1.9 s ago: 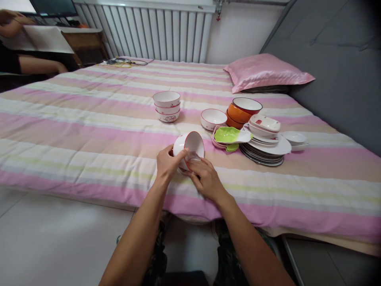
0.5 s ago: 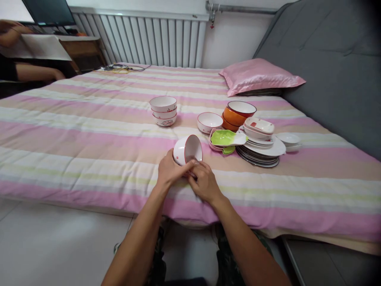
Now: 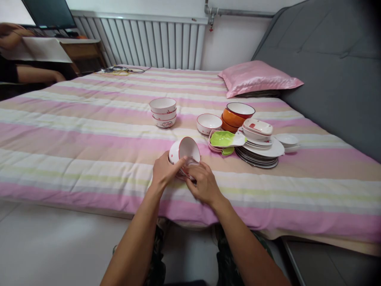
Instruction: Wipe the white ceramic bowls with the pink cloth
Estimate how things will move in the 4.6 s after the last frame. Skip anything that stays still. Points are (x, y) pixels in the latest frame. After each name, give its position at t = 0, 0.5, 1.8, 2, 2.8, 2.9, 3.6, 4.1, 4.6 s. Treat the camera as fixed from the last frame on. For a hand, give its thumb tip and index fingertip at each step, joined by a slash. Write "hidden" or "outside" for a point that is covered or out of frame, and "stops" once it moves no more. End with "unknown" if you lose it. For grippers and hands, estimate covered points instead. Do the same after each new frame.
white ceramic bowl with red rim and pattern: (185, 154) (185, 154) (192, 151) (192, 152) (185, 155) stops
left hand: (184, 156)/(177, 155) (186, 156)/(175, 148) (193, 161)/(185, 157) (189, 158)/(184, 158) (178, 154)/(172, 164) (179, 154)/(173, 163) (192, 164)/(179, 154) (184, 157)/(176, 155) (186, 157)/(178, 154)

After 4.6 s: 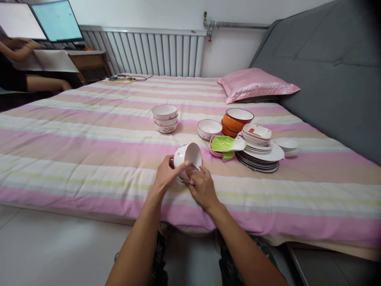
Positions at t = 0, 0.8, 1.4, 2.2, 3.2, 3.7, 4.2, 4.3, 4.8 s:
left hand: (187, 161)/(179, 159) (192, 166)/(180, 160) (183, 159)/(177, 161) (193, 168)/(180, 161) (188, 162)/(178, 159) (193, 166)/(180, 159) (190, 165)/(179, 156) (189, 164)/(178, 156) (182, 160)/(177, 159)

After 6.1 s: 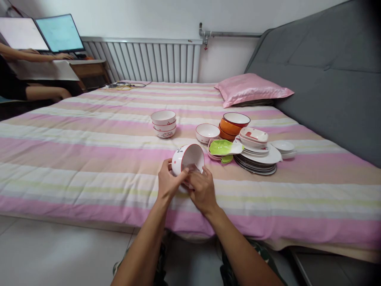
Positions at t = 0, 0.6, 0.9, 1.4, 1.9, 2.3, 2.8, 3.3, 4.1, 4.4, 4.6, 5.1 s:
white ceramic bowl with red rim and pattern: (188, 161) (188, 160) (193, 161) (192, 161) (187, 160) (187, 160) (189, 160) (187, 160) (178, 160) stops
pink cloth: (194, 168) (193, 167) (200, 172) (198, 173) (193, 168) (192, 166) (195, 169) (193, 168) (190, 167) (195, 166) (200, 164) (203, 169)
left hand: (187, 168)/(178, 161) (187, 168)/(178, 160) (195, 174)/(183, 158) (192, 171)/(182, 160) (185, 167)/(177, 159) (184, 166)/(177, 158) (190, 170)/(180, 160) (185, 169)/(178, 160) (174, 164)/(171, 162) unknown
right hand: (191, 182)/(183, 178) (193, 182)/(183, 177) (189, 182)/(187, 186) (189, 183)/(184, 180) (189, 181)/(181, 175) (192, 182)/(182, 176) (190, 181)/(183, 180) (189, 181)/(181, 177) (199, 179)/(187, 165) (196, 174)/(198, 158) (201, 167)/(202, 158) (210, 161)/(205, 159)

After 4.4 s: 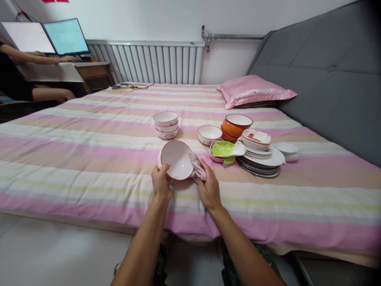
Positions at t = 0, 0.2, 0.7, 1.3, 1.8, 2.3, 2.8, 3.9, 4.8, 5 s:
white ceramic bowl with red rim and pattern: (178, 161) (177, 161) (179, 161) (183, 163) (187, 167) (194, 168) (197, 170) (196, 171) (199, 171) (199, 171)
pink cloth: (198, 167) (203, 165) (205, 170) (204, 174) (199, 180) (201, 180) (204, 180) (218, 163) (207, 182) (205, 183)
right hand: (198, 175)/(200, 159) (203, 169)/(205, 160) (212, 162)/(207, 161) (214, 164)/(204, 163) (200, 169)/(197, 165) (206, 166)/(204, 163) (212, 164)/(210, 157) (199, 177)/(190, 170) (212, 166)/(208, 158) (212, 166)/(210, 157)

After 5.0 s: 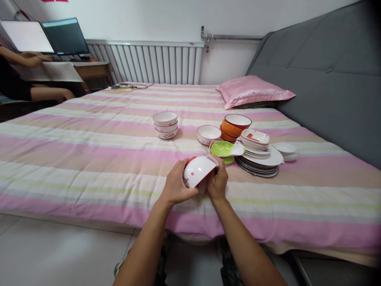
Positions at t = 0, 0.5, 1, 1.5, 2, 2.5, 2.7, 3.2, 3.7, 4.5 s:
white ceramic bowl with red rim and pattern: (198, 171) (196, 169) (194, 167) (194, 166) (166, 154) (157, 154) (151, 154) (148, 154) (180, 166) (183, 165)
pink cloth: (204, 183) (202, 180) (204, 174) (212, 170) (205, 174) (199, 178) (196, 170) (188, 171) (205, 176) (188, 182)
left hand: (194, 186)/(194, 161) (195, 189)/(191, 158) (193, 184)/(186, 163) (193, 180)/(184, 163) (166, 162)/(164, 162) (156, 162)/(156, 160) (150, 163)/(151, 158) (146, 162)/(147, 158) (175, 165)/(171, 169) (184, 165)/(176, 169)
right hand: (211, 165)/(209, 156) (208, 165)/(210, 154) (213, 165)/(212, 155) (222, 161)/(224, 154) (220, 161)/(222, 160) (203, 166)/(201, 172) (204, 162)/(196, 164) (195, 167)/(198, 161) (213, 170)/(216, 165) (195, 175)/(189, 167)

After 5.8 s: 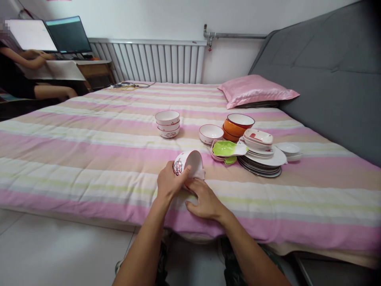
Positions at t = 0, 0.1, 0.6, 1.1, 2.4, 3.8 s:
left hand: (188, 166)/(180, 168) (188, 166)/(180, 167) (185, 164)/(180, 163) (193, 175)/(181, 166) unknown
right hand: (187, 203)/(179, 185) (184, 201)/(179, 184) (185, 189)/(183, 176) (185, 188)/(185, 180) (188, 185)/(185, 180) (189, 182)/(187, 182)

